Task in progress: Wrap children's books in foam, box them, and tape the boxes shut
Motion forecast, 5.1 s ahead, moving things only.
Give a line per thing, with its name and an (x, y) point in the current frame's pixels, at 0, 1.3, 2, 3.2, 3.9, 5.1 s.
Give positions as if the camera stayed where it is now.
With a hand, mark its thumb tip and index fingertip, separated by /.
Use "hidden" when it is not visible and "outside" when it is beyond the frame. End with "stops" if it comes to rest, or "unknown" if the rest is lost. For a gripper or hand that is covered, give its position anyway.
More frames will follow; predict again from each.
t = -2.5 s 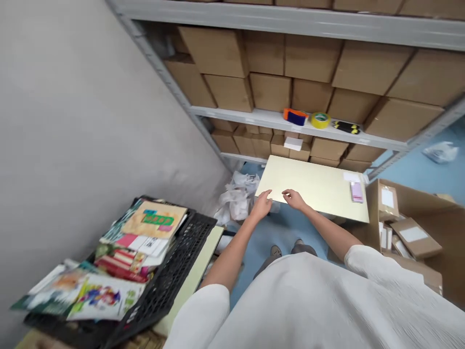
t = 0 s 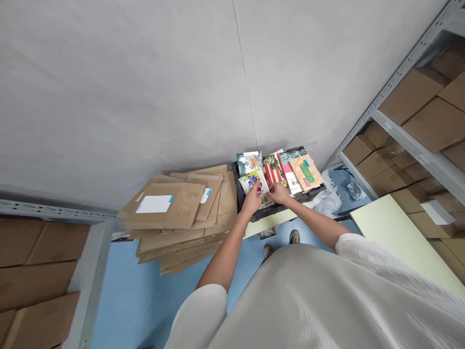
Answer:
children's book with cartoon graduate cover: (255, 185) (307, 212) (368, 221) (385, 216) (389, 212) (379, 212)
left hand: (261, 193)/(262, 181) (298, 201)/(300, 202) (361, 216)/(360, 214) (379, 213)/(379, 210) (391, 204)/(387, 205) (381, 209)/(377, 206)
right hand: (267, 193)/(268, 193) (316, 196)/(316, 187) (380, 236)/(380, 232) (396, 226)/(393, 224) (399, 221)/(398, 220) (385, 225)/(385, 222)

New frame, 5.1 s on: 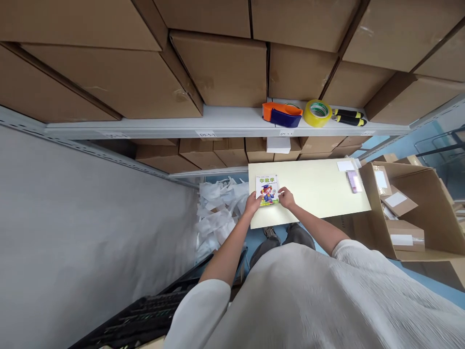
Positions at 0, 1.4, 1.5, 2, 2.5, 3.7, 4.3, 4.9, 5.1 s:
children's book with cartoon graduate cover: (267, 191) (260, 179) stops
orange and blue tape dispenser: (282, 114) (282, 114) (282, 114) (282, 114) (283, 113) (305, 176) (312, 173) stops
nearly empty whitish tape roll: hidden hidden hidden hidden hidden (312, 179) (322, 178) (322, 180) (319, 181)
left hand: (264, 192)/(260, 190) (262, 200)/(265, 188) (265, 197)/(268, 185) (284, 165)/(285, 153) (293, 166)/(292, 155) (310, 178)/(305, 171) (316, 176)/(308, 172) (319, 174)/(311, 172) (315, 173)/(308, 173)
right hand: (280, 196)/(278, 193) (286, 196)/(281, 189) (292, 188)/(287, 181) (301, 128)/(294, 116) (294, 118)/(288, 113) (325, 179)/(322, 174) (331, 174)/(327, 176) (329, 177)/(327, 179) (325, 181)/(323, 183)

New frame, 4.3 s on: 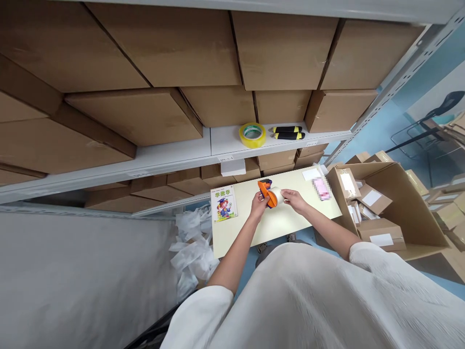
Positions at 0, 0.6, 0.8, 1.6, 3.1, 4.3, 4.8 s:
orange and blue tape dispenser: (267, 193) (267, 194) (265, 196) (266, 193) (270, 205) (267, 204) (268, 201)
left hand: (271, 195)/(265, 191) (271, 193)/(268, 192) (267, 193)/(265, 193) (270, 201)/(269, 204) (266, 201)/(263, 205) (262, 201)/(260, 204) (267, 210)/(265, 213)
right hand: (279, 193)/(280, 194) (280, 195)/(281, 196) (277, 200)/(277, 202) (276, 200)/(278, 200) (276, 201)/(279, 200) (288, 190)/(289, 192) (287, 184)/(290, 189)

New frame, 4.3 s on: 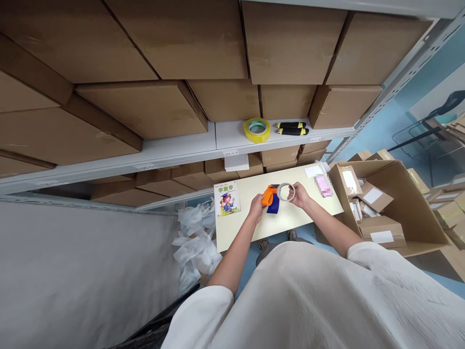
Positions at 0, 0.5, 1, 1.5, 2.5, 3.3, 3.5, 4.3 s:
orange and blue tape dispenser: (270, 199) (271, 196) (269, 196) (261, 199) (264, 208) stops
nearly empty whitish tape roll: (286, 192) (286, 191) (286, 190) (287, 188) (255, 189) (254, 185) (257, 184) (231, 152)
left hand: (265, 195)/(263, 199) (270, 205)/(268, 207) (269, 208)/(271, 209) (268, 208)/(268, 207) (253, 193)/(252, 183) (235, 183)/(239, 179) (246, 185)/(249, 185) (227, 162)/(225, 162)
right hand: (291, 185)/(292, 187) (290, 179)/(292, 185) (291, 186)/(292, 185) (289, 180)/(291, 182) (260, 193)/(259, 193) (259, 188)/(257, 189) (261, 188)/(258, 190) (239, 159)/(235, 159)

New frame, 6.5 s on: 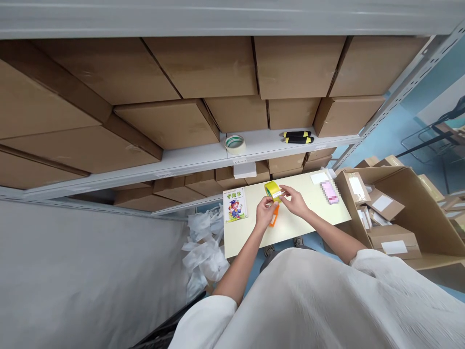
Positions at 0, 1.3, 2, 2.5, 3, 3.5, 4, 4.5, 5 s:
right hand: (281, 196)/(277, 187) (281, 190)/(279, 192) (276, 192)/(279, 192) (279, 197)/(283, 194) (278, 193)/(281, 193) (276, 194)/(273, 187) (277, 191)/(279, 191) (279, 189)/(282, 191) (272, 196)/(275, 189)

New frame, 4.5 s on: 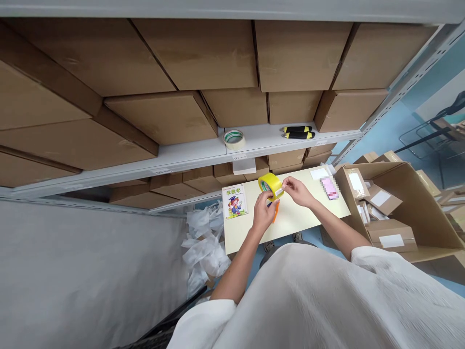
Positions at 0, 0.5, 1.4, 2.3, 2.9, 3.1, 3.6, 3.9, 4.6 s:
yellow packing tape roll: (270, 186) (270, 186) (271, 194) (271, 193) (268, 191) (268, 189) (269, 189) (269, 189) (274, 205)
left hand: (276, 199)/(274, 198) (278, 200)/(276, 198) (274, 197)/(272, 196) (276, 200)/(271, 197) (271, 196)/(269, 194) (271, 196)/(268, 194) (272, 198)/(268, 195) (271, 197)/(269, 194) (266, 198)/(267, 203)
right hand: (280, 186)/(284, 188) (273, 192)/(276, 185) (277, 198)/(272, 184) (277, 189)/(282, 190) (273, 193)/(274, 187) (275, 192)/(272, 188) (274, 196)/(268, 194) (273, 197)/(268, 191) (274, 199)/(273, 198)

